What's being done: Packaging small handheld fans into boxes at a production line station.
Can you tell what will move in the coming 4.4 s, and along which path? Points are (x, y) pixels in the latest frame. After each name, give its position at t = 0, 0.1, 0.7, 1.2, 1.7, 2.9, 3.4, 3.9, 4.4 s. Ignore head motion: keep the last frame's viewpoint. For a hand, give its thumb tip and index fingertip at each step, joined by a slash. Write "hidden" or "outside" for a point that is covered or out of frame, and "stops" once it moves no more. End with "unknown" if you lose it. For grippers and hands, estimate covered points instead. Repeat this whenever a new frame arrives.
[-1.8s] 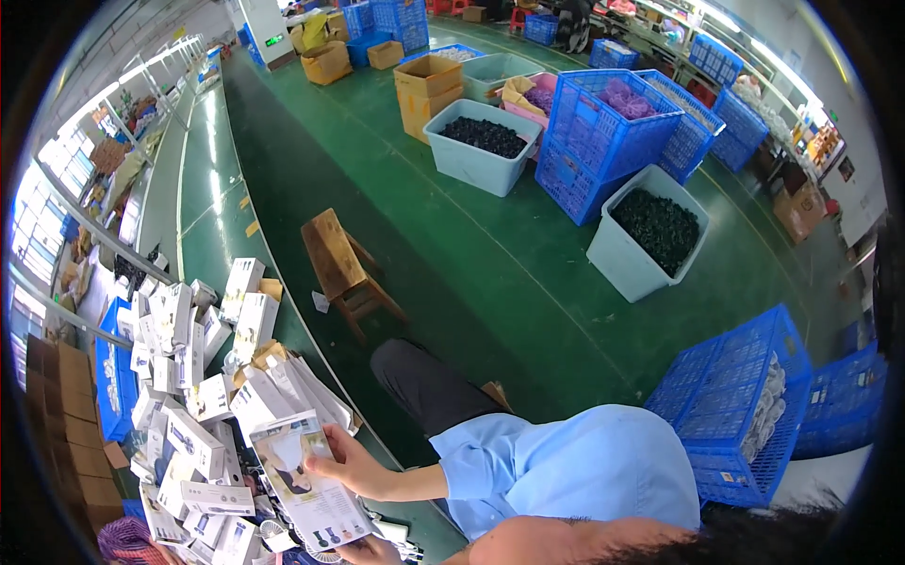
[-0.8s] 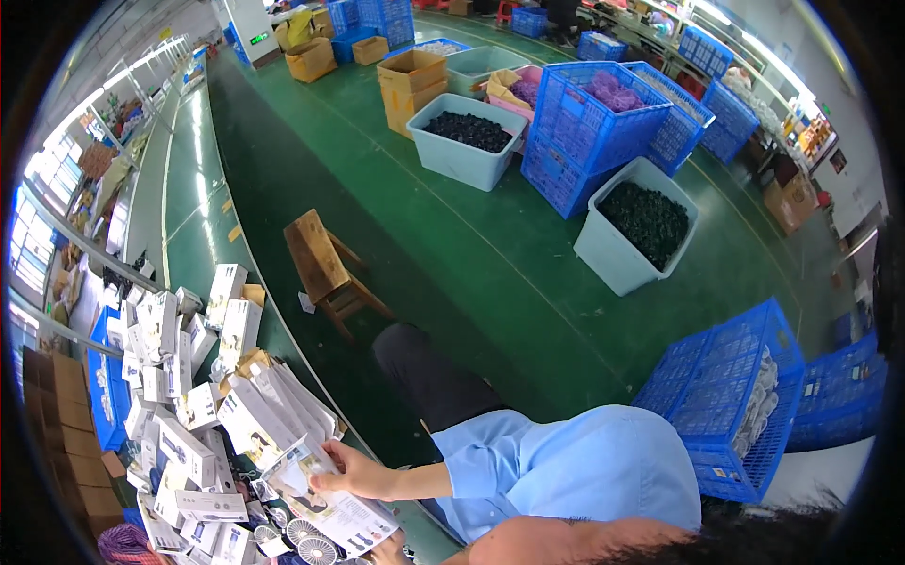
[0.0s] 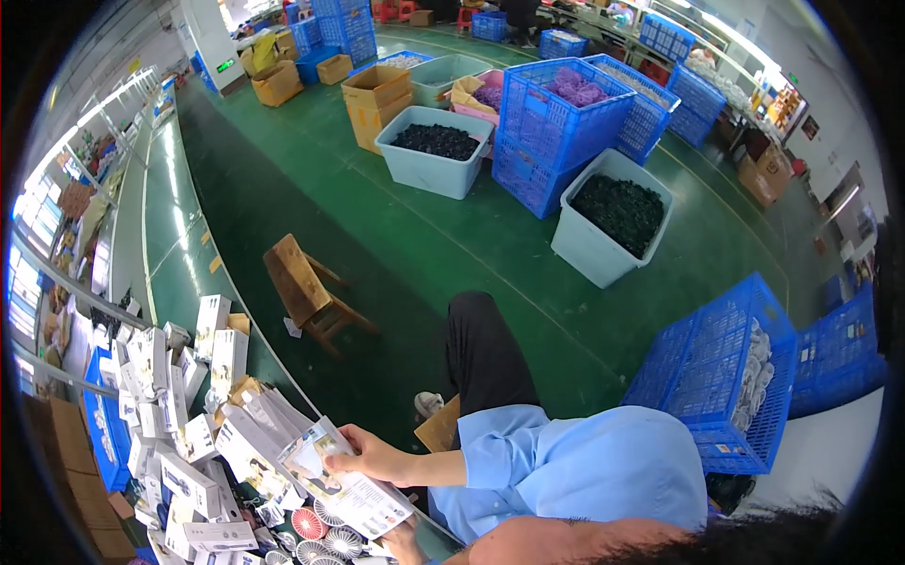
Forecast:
white printed fan box: (346, 480) (346, 476) (346, 510) (345, 541) (349, 553) (353, 447) (352, 453) (344, 480) outside
left hand: (363, 510)/(346, 511) (365, 510)/(348, 511) (378, 537)/(363, 540) (384, 555)/(370, 559) (398, 559)/(382, 562) outside (356, 563)/(324, 564) (386, 548)/(365, 545) outside
right hand: (326, 461)/(326, 443) (329, 457)/(329, 439) (322, 497)/(319, 477) (310, 526)/(308, 512) (315, 545)/(311, 528) (316, 436)/(314, 437) (314, 444)/(311, 445) (319, 467)/(307, 472) (325, 467)/(317, 473)

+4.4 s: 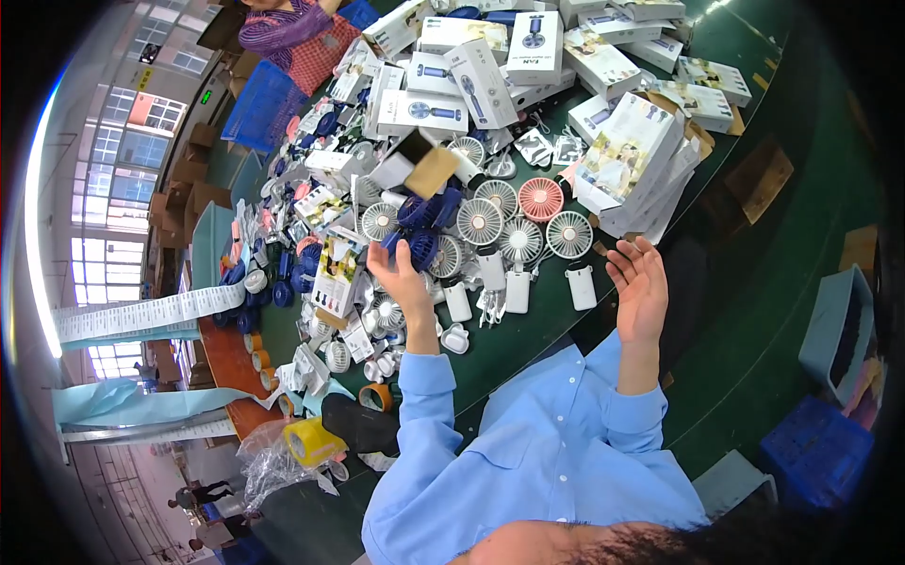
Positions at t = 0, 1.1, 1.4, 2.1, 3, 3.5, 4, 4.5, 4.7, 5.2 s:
white printed fan box: (417, 164) (436, 152) stops
white printed fan box: (331, 165) (331, 165) (331, 165) (334, 165) (279, 181) (277, 186) (365, 160) (551, 267) (534, 279) (449, 297)
folded instruction leaflet: hidden hidden hidden hidden hidden hidden (454, 141) (633, 284) (635, 284) (670, 298)
left hand: (400, 240)/(379, 239) (350, 152)/(358, 171) (345, 157)/(354, 176) (345, 160)/(355, 183) (249, 140)/(231, 141) (248, 158)/(230, 132) (290, 168)/(285, 101) (449, 264)/(467, 188) (443, 267)/(469, 208) (397, 274)/(417, 233)
right hand: (653, 255)/(637, 237) (623, 285)/(614, 282) (605, 271)/(594, 268) (614, 276)/(603, 275) (612, 302)/(601, 300) (623, 306)/(612, 303) (621, 304)/(610, 301) (649, 282)/(648, 259) (662, 277)/(657, 271) (668, 295)/(658, 273)

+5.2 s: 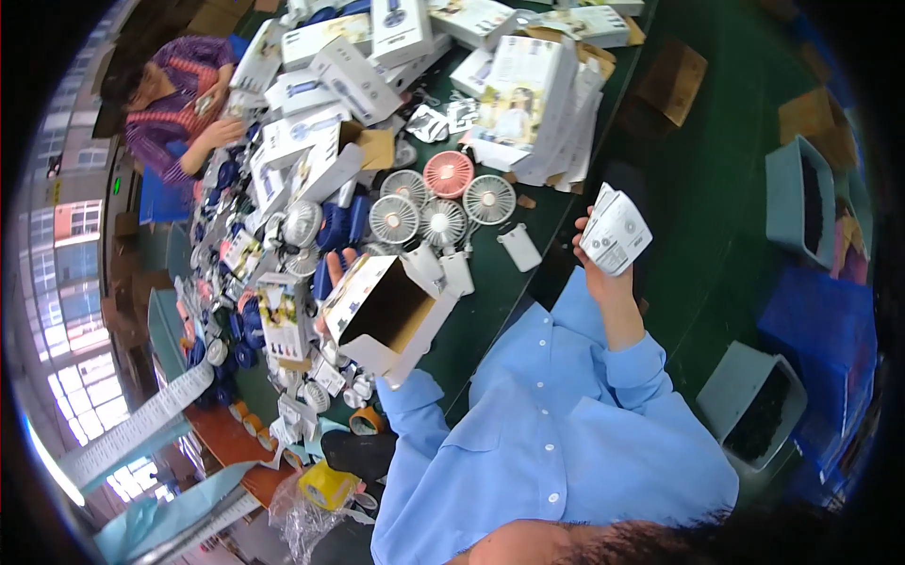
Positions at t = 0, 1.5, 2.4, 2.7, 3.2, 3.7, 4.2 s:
white printed fan box: (385, 311) (262, 272) (266, 263) stops
white printed fan box: (356, 81) (356, 81) (356, 81) (363, 84) (315, 78) (444, 214) (511, 246)
folded instruction leaflet: (615, 230) (312, 244) stops
left hand: (329, 304)/(335, 255) (310, 292)/(264, 327) (371, 79)/(325, 74) (376, 52)/(327, 42) (244, 94)/(242, 104) (335, 198)/(345, 202) (446, 244)/(450, 234)
right hand: (611, 228)/(594, 209) (481, 230)/(473, 207) (568, 244)/(557, 238) (580, 248)/(569, 240) (579, 233)/(567, 228) (503, 232)/(520, 187) (556, 246)/(566, 199)

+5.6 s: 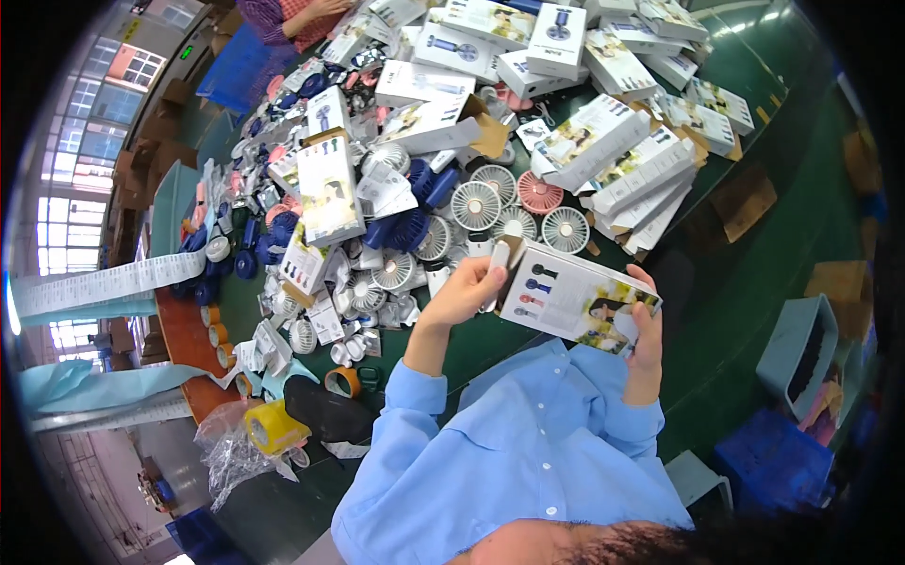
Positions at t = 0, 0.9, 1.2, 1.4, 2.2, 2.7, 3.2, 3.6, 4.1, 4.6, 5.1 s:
white printed fan box: (577, 298) (550, 265) (510, 228) (443, 183) (342, 116) (341, 138) (509, 192) (595, 291) (633, 323) (642, 320) (690, 369)
folded instruction leaflet: hidden hidden hidden hidden hidden hidden hidden (585, 298) (623, 323) (617, 300) (488, 216)
left hand: (504, 268)/(507, 288) (445, 249)/(491, 226) (520, 271)/(513, 237) (410, 209)/(447, 184) (314, 144)/(389, 109) (333, 157)/(395, 129) (571, 237)/(545, 216) (623, 332)/(618, 300) (632, 390)/(591, 302) (592, 298)/(591, 280) (444, 221)/(448, 222)
right hand: (637, 303)/(633, 266) (624, 287)/(616, 268) (564, 286)/(594, 235) (577, 296)/(595, 250) (615, 322)/(619, 304) (612, 319)/(611, 304) (620, 316)/(619, 295) (662, 326)/(651, 292) (691, 323)/(679, 298) (712, 330)/(700, 305) (730, 345)/(719, 318)

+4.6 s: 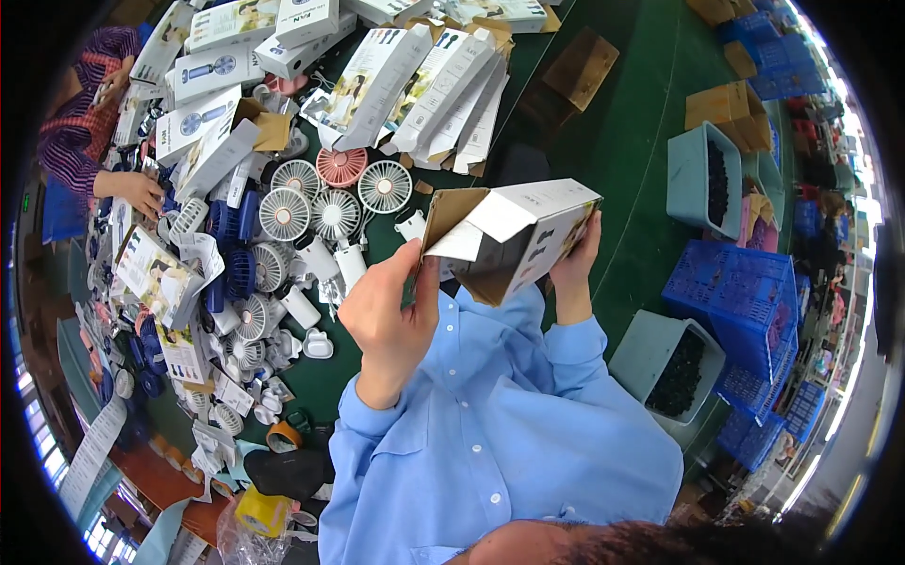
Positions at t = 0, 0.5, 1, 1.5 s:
white printed fan box: (516, 236) (595, 260) (557, 245) (516, 222)
folded instruction leaflet: (455, 246) (294, 222) (124, 222) hidden
left hand: (428, 257)/(413, 241) (253, 255)/(258, 252) (141, 222)/(146, 226) (143, 183)/(131, 211)
right hand: (599, 214)/(573, 194) (627, 219)/(603, 198) (609, 224)/(597, 209) (577, 208)/(556, 193)

